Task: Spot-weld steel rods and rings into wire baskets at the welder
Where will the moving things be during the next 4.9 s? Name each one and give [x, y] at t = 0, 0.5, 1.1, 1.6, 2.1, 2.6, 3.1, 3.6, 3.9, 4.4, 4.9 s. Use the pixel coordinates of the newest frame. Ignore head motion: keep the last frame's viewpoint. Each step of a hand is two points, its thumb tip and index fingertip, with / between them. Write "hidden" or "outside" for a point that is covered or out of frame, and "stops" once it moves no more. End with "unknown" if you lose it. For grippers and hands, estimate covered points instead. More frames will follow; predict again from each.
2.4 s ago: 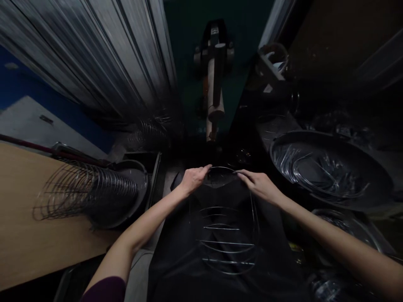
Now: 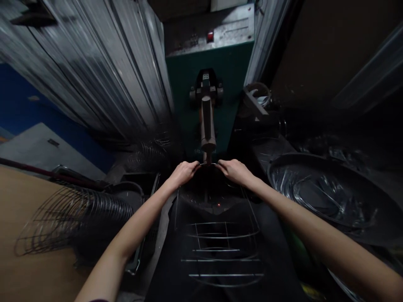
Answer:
round wire basket with handles: [218, 239] [221, 235] [209, 220] [214, 188] [202, 184] [199, 184] [192, 182] [192, 182] [191, 183] [191, 179] [187, 185]
short steel rod: hidden hidden hidden hidden hidden [240, 187] [213, 171] [210, 169] [210, 168] hidden hidden
left hand: [201, 167]/[200, 169] [204, 166]/[203, 169] [181, 218]/[190, 220] [187, 185]/[194, 189] [182, 182]/[188, 185] [178, 182]/[186, 184] [172, 180]/[180, 182] [172, 179]/[180, 181] [172, 176]/[179, 179] [170, 173]/[177, 175] [172, 183]/[179, 187]
right hand: [218, 165]/[221, 170] [235, 175]/[236, 185] [259, 183]/[247, 182] [338, 265]/[340, 260] [369, 276]/[379, 291] [240, 190]/[243, 191] [214, 173]/[217, 174] [210, 171]/[216, 172] [211, 170]/[215, 170] [221, 174]/[223, 177] [198, 192]/[196, 191]

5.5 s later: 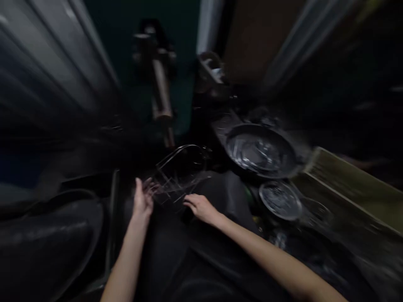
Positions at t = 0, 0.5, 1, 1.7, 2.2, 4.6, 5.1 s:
round wire basket with handles: [175, 176] [176, 175] [158, 174] [153, 173] [153, 171] hidden hidden
left hand: [140, 180]/[153, 180] [143, 180]/[153, 184] [134, 179]/[143, 181] [128, 178]/[138, 180] [126, 175]/[138, 177] unknown
right hand: [184, 204]/[181, 205] [273, 191]/[277, 196] [265, 183]/[269, 187] [176, 157]/[179, 157] [173, 155]/[177, 154] unknown

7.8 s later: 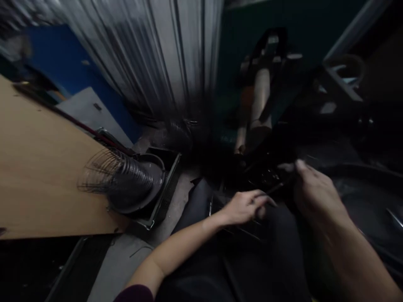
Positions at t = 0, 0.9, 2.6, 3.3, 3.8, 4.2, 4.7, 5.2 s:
round wire basket: [236, 216] [243, 184] [240, 170] [240, 170] [239, 174] [239, 171] [234, 170] [234, 171]
U-shaped steel wire handle: [277, 180] [257, 157] [245, 156] [245, 156] hidden hidden hidden hidden
U-shaped steel wire handle: hidden hidden hidden [402, 215] [297, 141] [260, 150] [242, 151] [245, 150]
left hand: [269, 196]/[276, 204] [235, 184]/[233, 160] [206, 180]/[196, 163] [386, 236]/[393, 227] [253, 181]/[255, 172] [230, 163]/[228, 140] [223, 161]/[217, 138] [223, 158]/[217, 135]
right hand: [287, 165]/[271, 173] [252, 147]/[253, 151] [355, 218]/[355, 215] outside [282, 152]/[275, 161] [259, 136]/[260, 139] [249, 131]/[252, 136] [249, 130]/[248, 135]

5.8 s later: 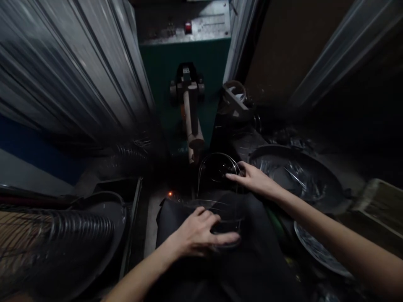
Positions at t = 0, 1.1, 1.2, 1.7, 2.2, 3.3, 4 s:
round wire basket: [217, 214] [216, 242] [217, 241] [213, 232] [213, 213] [202, 174] [200, 176]
U-shaped steel wire handle: [219, 156] [224, 197] [220, 192] [219, 190] [211, 174] hidden hidden
left hand: [215, 243]/[230, 228] [223, 202]/[229, 209] [223, 201]/[227, 206] [202, 233]/[206, 210] [200, 222]/[199, 195] [192, 178]/[184, 160] [189, 177]/[180, 163]
right hand: [227, 173]/[234, 173] [213, 180]/[207, 177] [217, 182]/[212, 176] [206, 215]/[208, 219] [200, 189]/[206, 189] [195, 148]/[203, 149] [200, 145]/[206, 148]

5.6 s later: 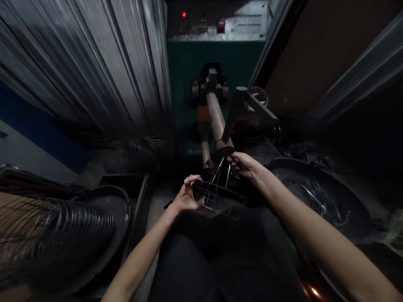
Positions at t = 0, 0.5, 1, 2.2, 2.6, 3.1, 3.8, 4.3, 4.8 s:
round wire basket: [216, 195] [224, 243] [228, 246] outside outside [229, 279] [227, 272] [230, 274] [231, 273]
left hand: [202, 198]/[197, 180] [198, 241]/[203, 224] [211, 223]/[214, 206] [226, 228]/[232, 215] [219, 213]/[224, 203] [208, 183]/[211, 180] [204, 175]/[207, 170] [207, 173]/[207, 171] [207, 173]/[205, 176]
right hand: [225, 154]/[229, 156] [237, 205]/[239, 210] [231, 214]/[231, 223] [269, 241]/[256, 232] [252, 220]/[235, 203] [236, 187]/[222, 177] [226, 175]/[218, 170] [225, 175]/[219, 172] [225, 175]/[225, 176]

